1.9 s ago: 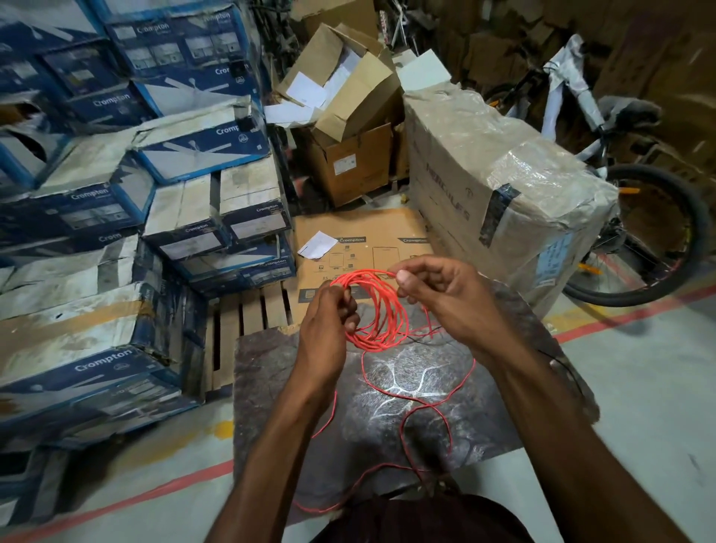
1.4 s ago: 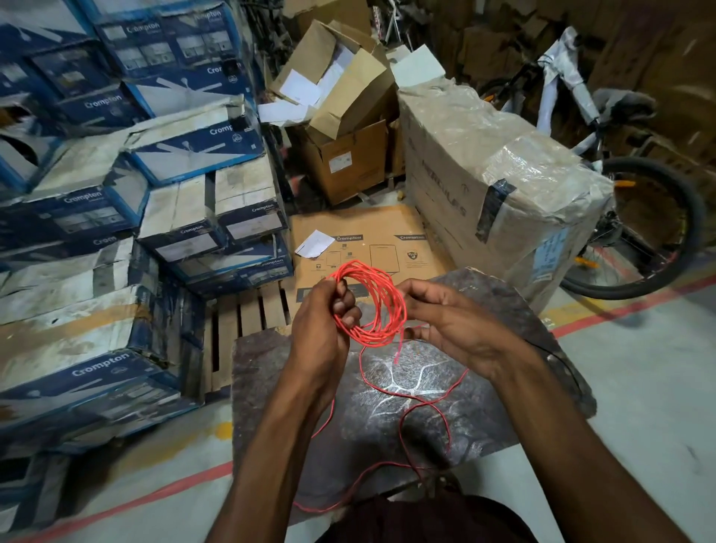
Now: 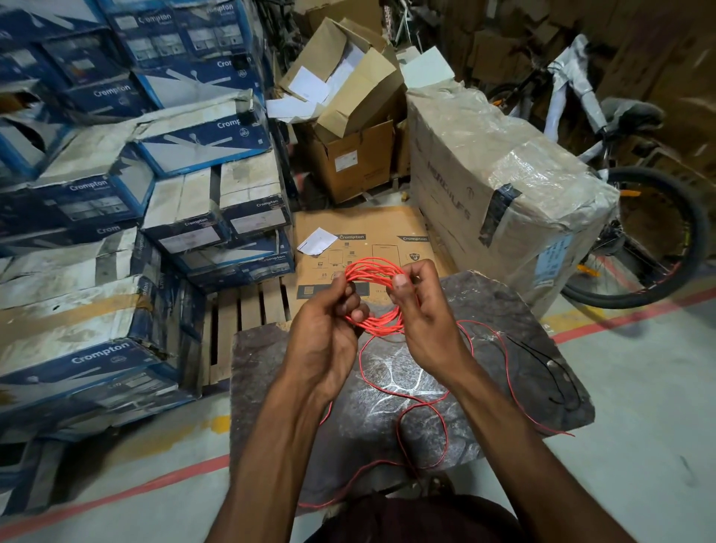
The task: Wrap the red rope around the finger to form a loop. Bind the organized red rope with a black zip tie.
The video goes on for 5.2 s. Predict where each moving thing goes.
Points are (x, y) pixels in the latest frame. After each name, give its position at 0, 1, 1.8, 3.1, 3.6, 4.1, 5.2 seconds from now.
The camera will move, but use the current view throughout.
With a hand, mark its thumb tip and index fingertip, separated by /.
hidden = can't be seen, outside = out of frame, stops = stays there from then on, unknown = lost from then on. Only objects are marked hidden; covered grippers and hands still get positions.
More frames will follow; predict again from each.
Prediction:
coiled red rope: (376, 296) (382, 294) (460, 344) (462, 354) (443, 328) (407, 303) (395, 306)
black zip tie: (544, 360) (544, 360) (544, 360) (533, 339) (470, 323) (435, 320) (421, 321)
left hand: (345, 275)/(346, 294) (348, 272)/(360, 285) (437, 328)/(442, 333) (442, 338)/(445, 343) (423, 311)/(426, 317) (383, 280)/(388, 290) (373, 278)/(377, 279)
right hand: (396, 274)/(395, 285) (418, 281)/(405, 265) (481, 336)/(474, 339) (540, 348)/(536, 353) (475, 331)/(469, 322) (428, 321)/(423, 320) (402, 311)/(395, 303)

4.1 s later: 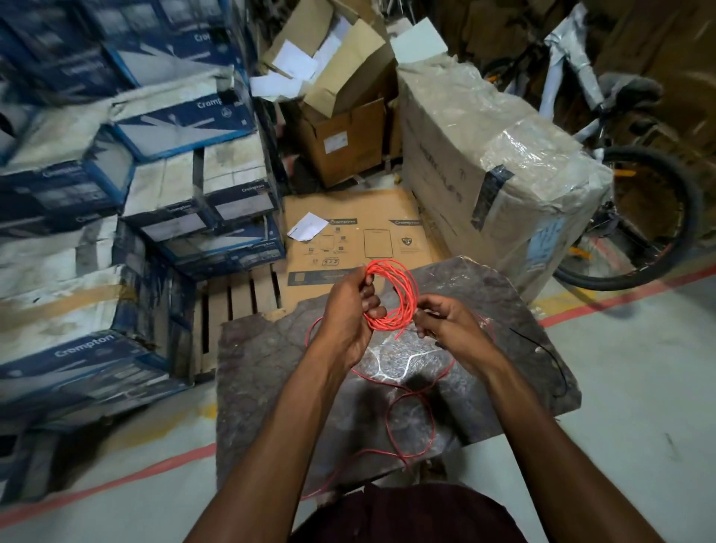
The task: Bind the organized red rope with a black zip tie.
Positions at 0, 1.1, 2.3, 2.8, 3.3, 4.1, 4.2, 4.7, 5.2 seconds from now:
coiled red rope: (389, 294) (375, 298) (364, 317) (383, 339) (384, 348) (380, 367) (381, 367) (374, 363) (372, 360)
black zip tie: (418, 311) (400, 316) (339, 274) (365, 285) (368, 289) (392, 311) (393, 309) (385, 304) (382, 303)
left hand: (365, 270)/(368, 282) (351, 269)/(355, 270) (340, 275)/(348, 286) (365, 293)/(365, 305) (373, 295)/(368, 311) (388, 307)/(382, 327) (389, 306)/(384, 329) (379, 301)/(379, 316) (377, 301)/(380, 310)
right hand: (412, 312)/(407, 311) (384, 303)/(376, 295) (415, 287)/(395, 297) (414, 264)/(396, 264) (408, 270)/(393, 276) (417, 293)/(414, 279) (415, 295)/(412, 280) (405, 294)/(400, 280) (402, 294)/(397, 278)

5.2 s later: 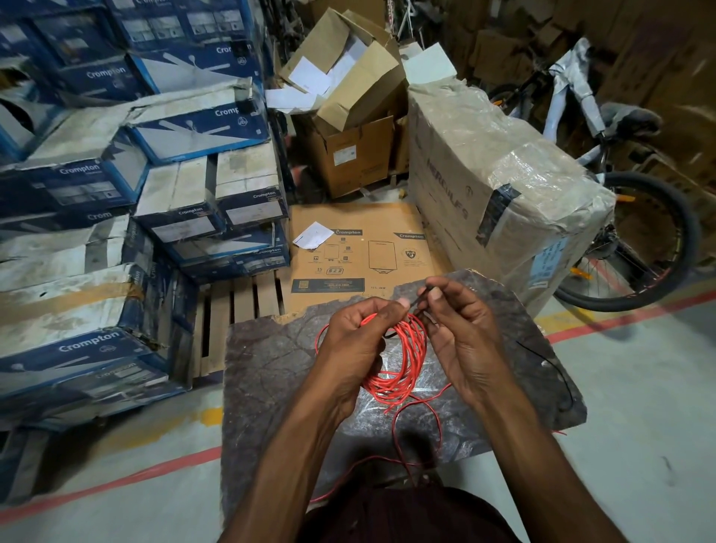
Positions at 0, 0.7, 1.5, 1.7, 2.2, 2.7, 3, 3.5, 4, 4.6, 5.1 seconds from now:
coiled red rope: (397, 359) (395, 358) (394, 357) (396, 358) (401, 359) (398, 362) (400, 370) (398, 377) (387, 379) (390, 372) (392, 344)
black zip tie: (417, 301) (416, 301) (416, 303) (421, 302) (423, 302) (420, 311) (427, 309) (432, 304) (420, 310) (420, 300) (407, 257)
left hand: (404, 303)/(405, 312) (405, 300)/(401, 319) (406, 296)/(400, 316) (410, 295)/(402, 317) (403, 299)/(388, 321) (395, 300)/(385, 327) (399, 308)/(387, 334) (393, 315)/(384, 341) (399, 325)/(388, 338) (399, 333)/(398, 334) (392, 302)/(385, 306)
right hand: (430, 296)/(424, 281) (428, 294)/(424, 282) (433, 291)/(423, 286) (430, 288)/(426, 292) (460, 265)/(458, 274) (463, 266)/(459, 274) (469, 266)/(467, 272) (488, 246)/(480, 252) (442, 242)/(438, 252) (438, 233)/(433, 244) (462, 236)/(458, 235)

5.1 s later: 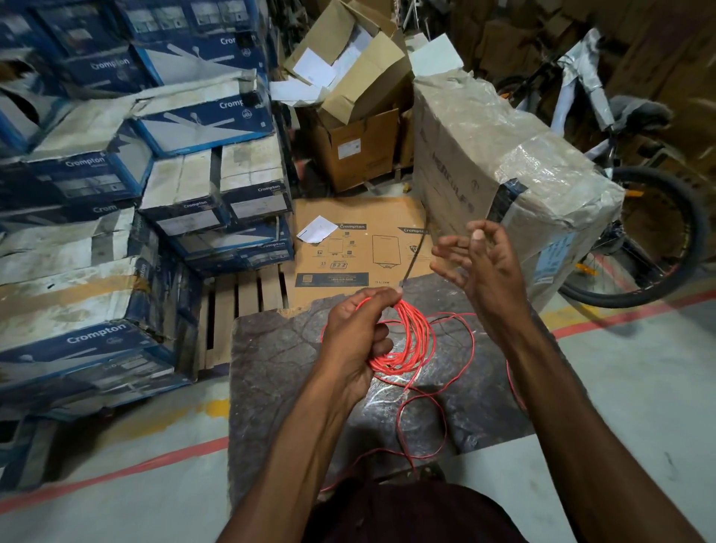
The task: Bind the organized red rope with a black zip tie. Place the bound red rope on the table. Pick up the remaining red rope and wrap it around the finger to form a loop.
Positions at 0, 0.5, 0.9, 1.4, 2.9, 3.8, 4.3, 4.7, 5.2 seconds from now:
coiled red rope: (403, 338) (409, 299) (423, 296) (468, 288) (488, 293) stops
black zip tie: (417, 251) (391, 245) (408, 250) (450, 255) (469, 265) stops
long red rope: (420, 395) (420, 395) (420, 395) (420, 395) (420, 395) (420, 395) (404, 381) (403, 381) (397, 378)
left hand: (401, 296)/(394, 300) (380, 265)/(389, 265) (399, 281)/(395, 266) (451, 272)/(445, 266) (453, 275)/(455, 275) (302, 442)/(292, 428) (287, 454)/(278, 462) (287, 432)/(275, 434) (367, 388)/(384, 428)
right hand: (472, 230)/(467, 230) (424, 289)/(429, 272) (446, 285)/(446, 274) (489, 277)/(491, 268) (506, 281)/(505, 286) (392, 345)/(393, 349) (393, 413)/(417, 420) (394, 412)/(395, 410) (399, 344)/(394, 343)

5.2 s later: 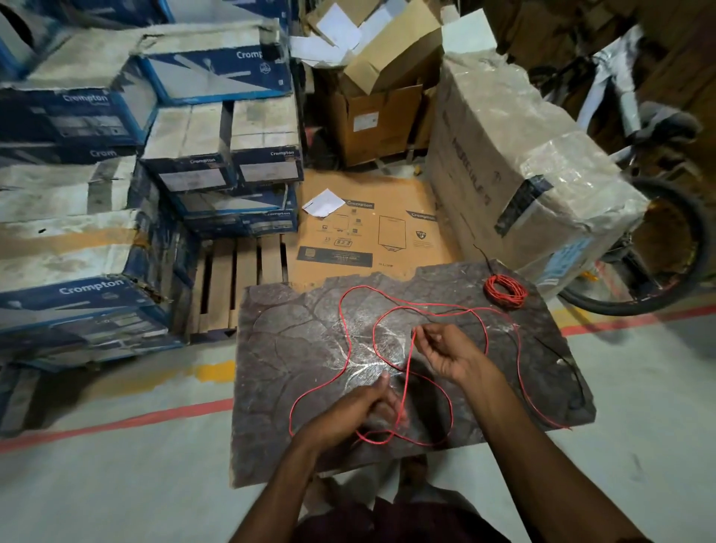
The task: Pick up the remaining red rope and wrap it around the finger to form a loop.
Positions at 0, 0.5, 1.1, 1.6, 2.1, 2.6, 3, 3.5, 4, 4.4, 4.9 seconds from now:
long red rope: (403, 364) (401, 357) (389, 357) (384, 353) (390, 351) (394, 337) (385, 339) (391, 347) (392, 352) (385, 344) (396, 285)
left hand: (393, 376)/(406, 418) (410, 432)/(427, 411) (394, 423)/(391, 435) (360, 423)/(356, 419) (404, 397)/(391, 393) (465, 383)/(464, 393) (437, 365)/(439, 376) (411, 275)/(419, 267) (404, 213)/(372, 242) (386, 225)/(394, 254) (298, 65)/(323, 78)
right hand: (420, 333)/(416, 332) (398, 349)/(392, 354) (416, 359)/(412, 351) (524, 406)/(535, 403) (516, 360)/(520, 371) (475, 321)/(481, 325) (466, 331)/(467, 333) (439, 298)/(437, 297) (404, 251)/(404, 249) (404, 226)/(402, 227) (414, 281)/(404, 301)

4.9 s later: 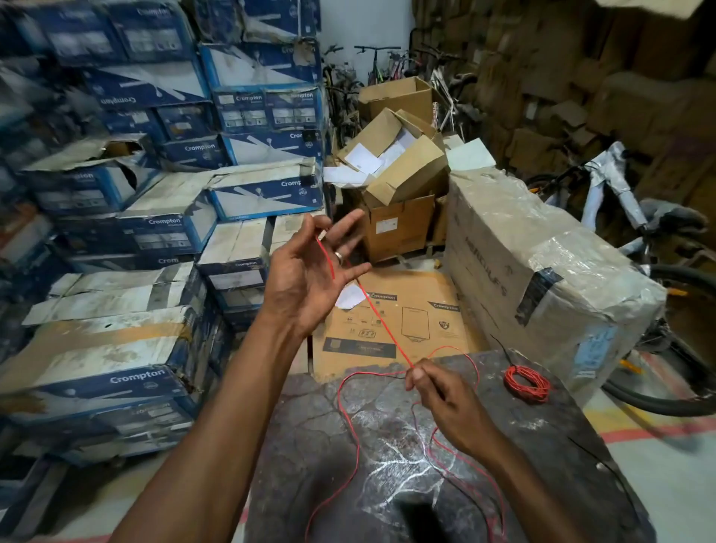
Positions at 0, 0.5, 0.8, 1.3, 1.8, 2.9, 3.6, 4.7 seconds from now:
long red rope: (408, 375) (440, 376) (435, 370) (405, 372) (419, 384) (381, 367) (423, 348) (368, 374)
left hand: (318, 215)/(332, 224) (396, 308)/(424, 307) (387, 311)/(434, 302) (334, 216)/(365, 197) (370, 275)/(380, 250) (275, 193)/(257, 232) (373, 340)/(400, 341) (338, 284)/(356, 275)
right hand: (413, 369)/(407, 388) (457, 281)/(440, 292) (442, 258)/(434, 263) (409, 365)/(407, 390) (455, 314)/(442, 332) (403, 405)/(406, 417) (453, 298)/(451, 289) (404, 402)/(384, 397)

